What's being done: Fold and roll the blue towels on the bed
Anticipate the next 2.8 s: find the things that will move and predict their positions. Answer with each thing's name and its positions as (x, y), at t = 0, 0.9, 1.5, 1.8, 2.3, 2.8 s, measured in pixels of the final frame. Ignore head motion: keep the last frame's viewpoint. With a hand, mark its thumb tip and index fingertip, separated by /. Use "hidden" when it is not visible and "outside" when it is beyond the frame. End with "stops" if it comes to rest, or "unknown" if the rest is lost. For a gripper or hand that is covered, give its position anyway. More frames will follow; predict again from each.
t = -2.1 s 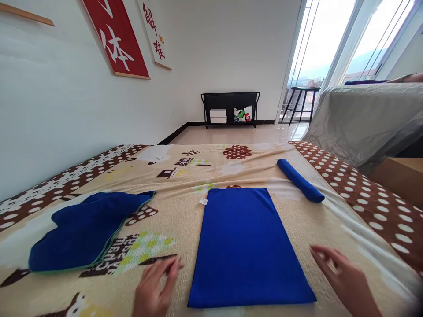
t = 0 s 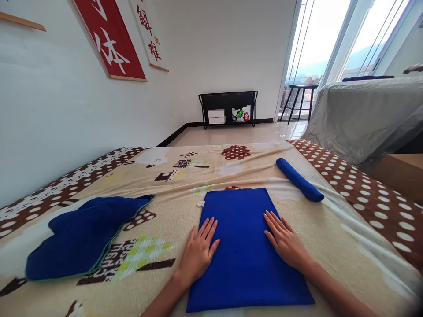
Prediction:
left hand: (219, 240)/(222, 222) (192, 297)/(200, 272) (246, 267)/(249, 243) stops
right hand: (265, 233)/(262, 215) (298, 300)/(295, 269) (256, 270)/(244, 246) stops

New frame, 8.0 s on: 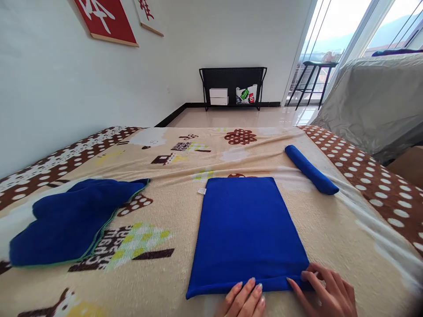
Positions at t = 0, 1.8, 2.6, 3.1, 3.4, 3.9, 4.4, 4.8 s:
right hand: (294, 283)/(302, 276) (329, 298)/(312, 281) (321, 286)/(314, 280) (295, 279)/(286, 270) (270, 275)/(265, 265) (272, 276)/(275, 280) (294, 270)/(292, 260) (300, 276)/(302, 267)

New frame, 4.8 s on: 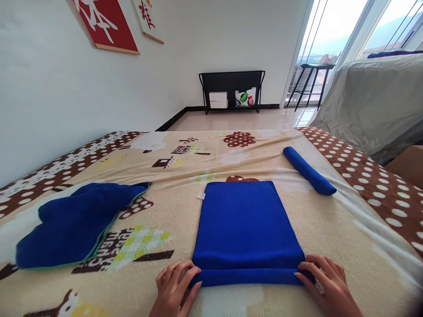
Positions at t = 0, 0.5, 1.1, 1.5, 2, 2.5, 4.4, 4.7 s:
left hand: (195, 282)/(198, 272) (193, 273)/(198, 268) (215, 282)/(228, 260) (208, 272)/(211, 248) (208, 260)/(210, 238) (222, 251)/(222, 229) unknown
right hand: (298, 276)/(300, 268) (302, 270)/(302, 264) (288, 285)/(272, 258) (285, 271)/(286, 245) (284, 261)/(285, 237) (267, 249)/(269, 226) (306, 271)/(305, 270) (286, 269)/(276, 257)

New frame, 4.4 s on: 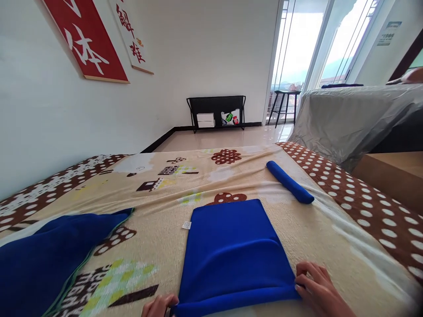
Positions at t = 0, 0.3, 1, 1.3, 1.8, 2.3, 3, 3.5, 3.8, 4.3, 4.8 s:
blue towel with white tag: (233, 255) (233, 251) (233, 249) (233, 249) (234, 251) (234, 253) (232, 249) stops
right hand: (296, 286)/(296, 285) (277, 286)/(267, 275) (255, 300)/(246, 282) (276, 288)/(271, 264) (289, 286)/(285, 271) (293, 286)/(293, 283) (261, 278)/(259, 252) (258, 266)/(256, 244) (254, 266)/(244, 249) (249, 260)/(243, 243) (249, 254)/(244, 236)

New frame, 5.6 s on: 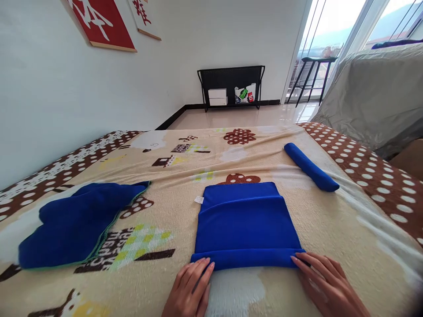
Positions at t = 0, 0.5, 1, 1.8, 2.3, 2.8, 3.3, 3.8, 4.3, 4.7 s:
blue towel with white tag: (245, 225) (245, 224) (245, 242) (245, 239) (244, 240) stops
left hand: (203, 283)/(216, 267) (201, 264)/(216, 253) (202, 278)/(212, 276) (216, 276)/(227, 259) (220, 275)/(221, 266) (219, 268)/(219, 265) (212, 265)/(213, 244) (213, 256)/(213, 236) (213, 254)/(216, 237) (201, 211)/(203, 203)
right hand: (306, 277)/(294, 259) (300, 257)/(290, 252) (303, 274)/(299, 276) (279, 272)/(268, 259) (282, 266)/(282, 259) (280, 259)/(280, 261) (286, 266)/(284, 243) (276, 250)/(276, 228) (276, 242)/(275, 223) (279, 201)/(279, 200)

